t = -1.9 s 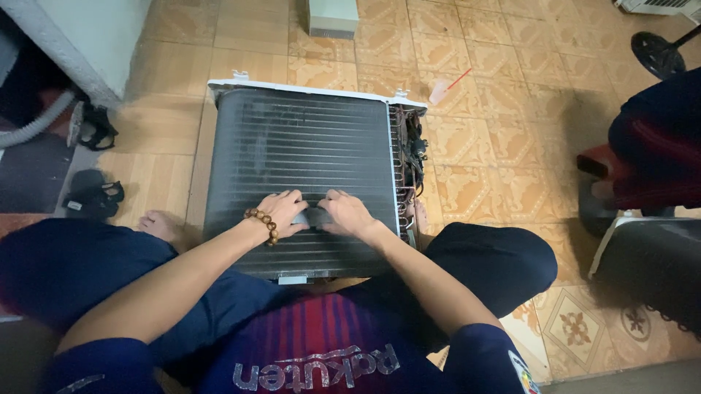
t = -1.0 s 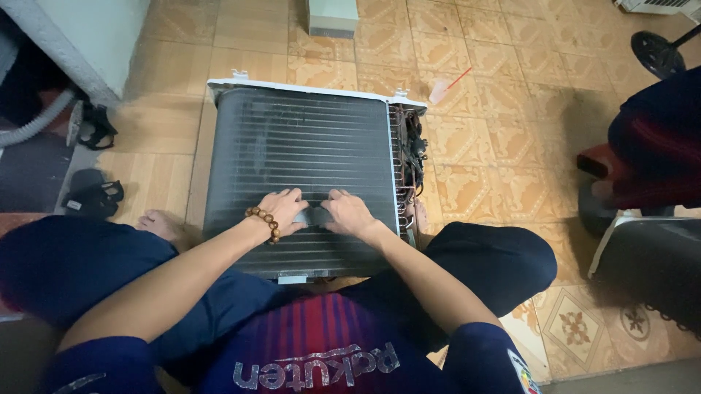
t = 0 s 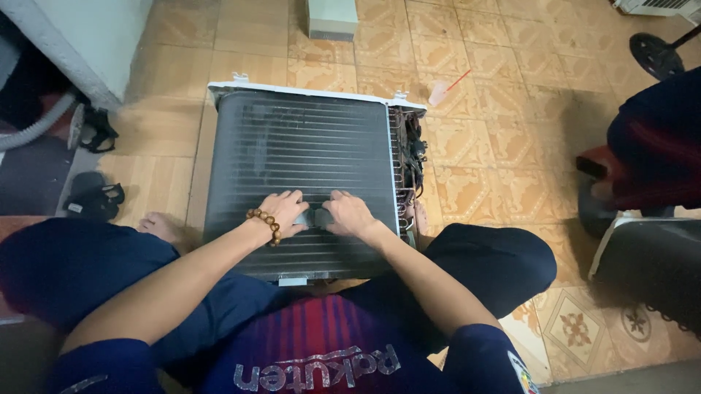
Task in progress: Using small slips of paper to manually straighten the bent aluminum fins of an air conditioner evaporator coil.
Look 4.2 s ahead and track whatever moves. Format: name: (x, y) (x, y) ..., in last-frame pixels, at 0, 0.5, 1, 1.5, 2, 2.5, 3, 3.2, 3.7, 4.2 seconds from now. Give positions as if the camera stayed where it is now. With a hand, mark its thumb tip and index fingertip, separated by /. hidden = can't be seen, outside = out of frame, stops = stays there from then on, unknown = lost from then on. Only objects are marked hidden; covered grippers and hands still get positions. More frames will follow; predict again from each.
long gray paper slip: (301, 219) (302, 218) (301, 215) (301, 213) (302, 211) (303, 196) (290, 137) (294, 138) (277, 119) (275, 115)
gray paper slip with white end: (323, 218) (322, 217) (322, 216) (324, 213) (325, 210) (325, 201) (357, 146) (359, 147) (370, 140) (348, 136)
left hand: (304, 228)/(305, 207) (303, 228)/(304, 208) (302, 225)/(302, 204) (302, 224)/(301, 204) (301, 221)/(300, 203) (309, 208)/(300, 185) (298, 157)/(263, 118) (295, 145)/(285, 132) (284, 137)/(262, 113) (276, 123)/(274, 134)
right hand: (329, 226)/(328, 208) (328, 225)/(327, 206) (330, 226)/(327, 207) (330, 222)/(329, 204) (330, 219)/(330, 198) (322, 213)/(328, 193) (352, 160)/(370, 134) (354, 150)/(359, 141) (361, 158)/(373, 131) (348, 151)/(352, 148)

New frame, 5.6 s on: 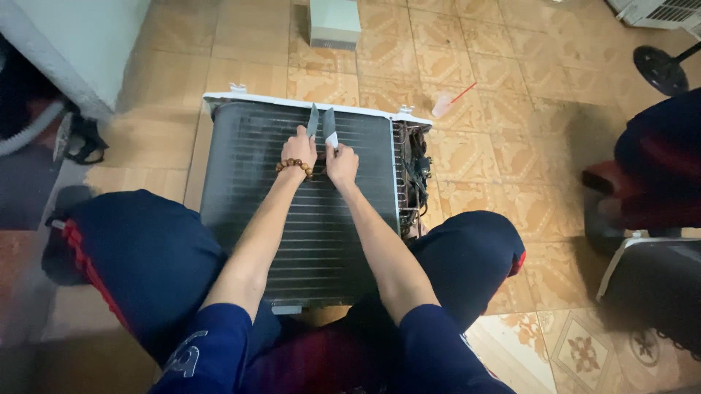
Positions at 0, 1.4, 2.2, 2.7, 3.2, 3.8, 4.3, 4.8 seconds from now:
long gray paper slip: (312, 124) (314, 128) (312, 131) (312, 138) (303, 130) stops
left hand: (312, 139)/(303, 138) (314, 141)/(306, 143) (308, 147)/(305, 144) (303, 153)/(305, 145) (304, 144)/(299, 144) stops

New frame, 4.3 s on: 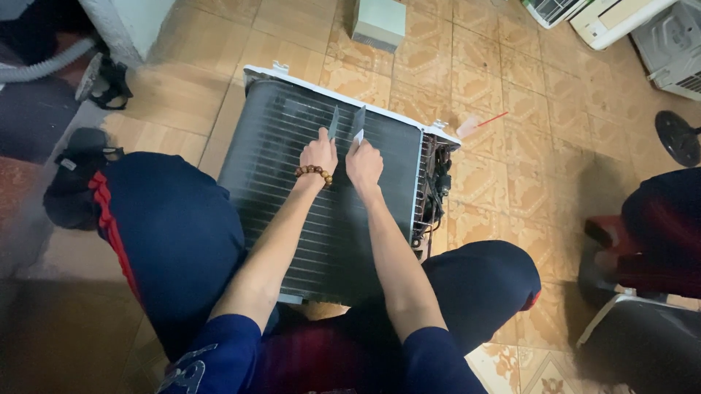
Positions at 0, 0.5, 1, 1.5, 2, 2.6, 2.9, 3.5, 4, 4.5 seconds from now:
long gray paper slip: (333, 126) (332, 125) (331, 129) (336, 134) (335, 140) (330, 159) (327, 169) (325, 189) (324, 202) (321, 194)
gray paper slip with white end: (358, 127) (356, 128) (355, 129) (352, 135) (351, 141) (348, 162) (346, 172) (344, 194) (341, 207) (392, 203)
left hand: (331, 141)/(324, 137) (332, 141)/(325, 138) (331, 142)/(323, 140) (333, 145)/(327, 137) (327, 152)/(325, 146) (321, 172)/(321, 166) (320, 182)/(317, 174) (323, 208)/(316, 195) (320, 225)/(314, 216) (324, 211)/(326, 206)
right hand: (357, 142)/(358, 152) (355, 140)/(355, 151) (353, 143)/(355, 154) (347, 149)/(351, 160) (348, 158)/(351, 169) (345, 177)/(348, 187) (345, 190)/(348, 200) (343, 212)/(348, 222) (341, 222)/(345, 232) (385, 216)/(379, 215)

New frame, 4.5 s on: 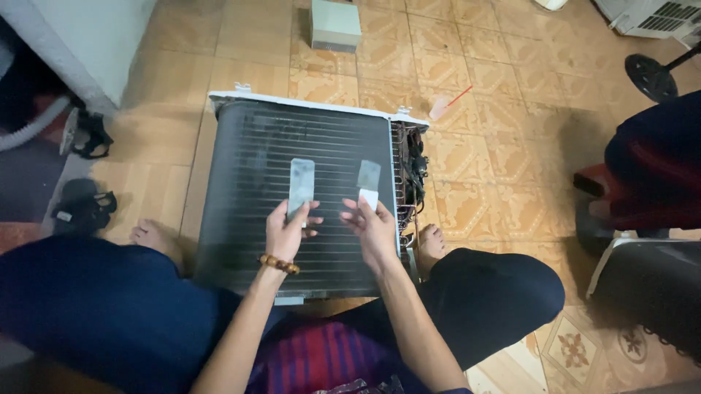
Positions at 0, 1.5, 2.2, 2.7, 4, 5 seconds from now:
long gray paper slip: (300, 190) (301, 287) (300, 293) (300, 290) (298, 286) (300, 222)
gray paper slip with white end: (368, 186) (332, 287) (326, 289) (321, 289) (319, 283) (338, 218)
left hand: (305, 205)/(308, 201) (309, 299)/(298, 236) (302, 306)/(305, 238) (302, 296)/(308, 240) (298, 295)/(291, 233) (307, 237)/(299, 239)
right hand: (362, 199)/(359, 200) (334, 285)/(338, 269) (327, 293)/(328, 265) (318, 279)/(324, 264) (320, 278)/(324, 265) (335, 226)/(337, 243)

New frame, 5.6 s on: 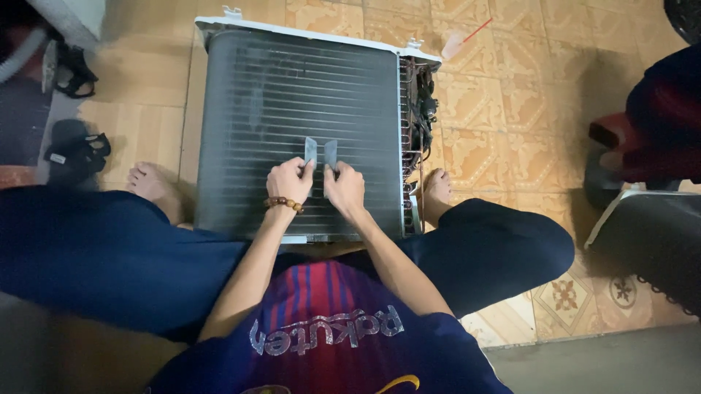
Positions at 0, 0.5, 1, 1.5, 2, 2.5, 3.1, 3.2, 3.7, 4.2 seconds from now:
left hand: (313, 164)/(306, 170) (311, 163)/(305, 172) (311, 163)/(304, 175) (311, 166)/(305, 178) (309, 165)/(303, 177) (310, 164)/(303, 172) (308, 163)/(302, 171) (308, 163)/(302, 171) (306, 163)/(302, 168) (301, 159)/(300, 156)

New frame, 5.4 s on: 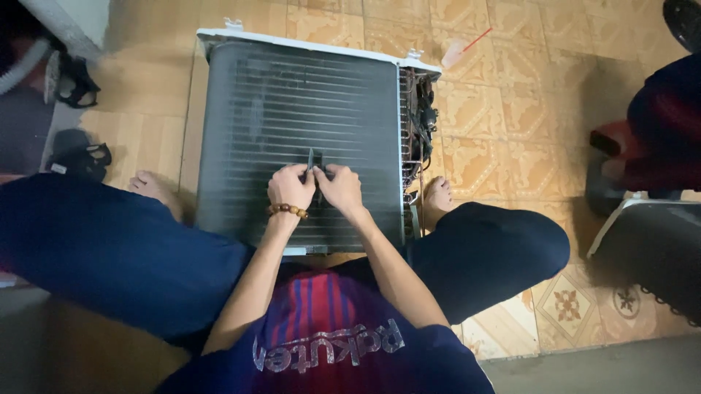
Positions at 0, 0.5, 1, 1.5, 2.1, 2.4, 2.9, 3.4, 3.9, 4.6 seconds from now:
long gray paper slip: (310, 165) (316, 174) (314, 173) (306, 174) (308, 176) (309, 175) (307, 173) (306, 174) (306, 172) (306, 183)
left hand: (310, 173)/(310, 170) (315, 168)/(316, 161) (317, 168)/(313, 157) (309, 166)/(303, 164) (313, 174)/(300, 171) (314, 176)/(303, 175) (312, 178)/(307, 172) (310, 182)/(308, 192) (308, 180)/(309, 195) (307, 191)/(307, 209)
right hand: (315, 172)/(323, 173) (316, 164)/(321, 165) (321, 161)/(322, 162) (313, 179)/(323, 171) (318, 177)/(322, 180) (320, 171)/(322, 181) (314, 180)/(322, 172) (320, 183)/(321, 191) (316, 181)/(319, 190) (320, 196)/(322, 207)

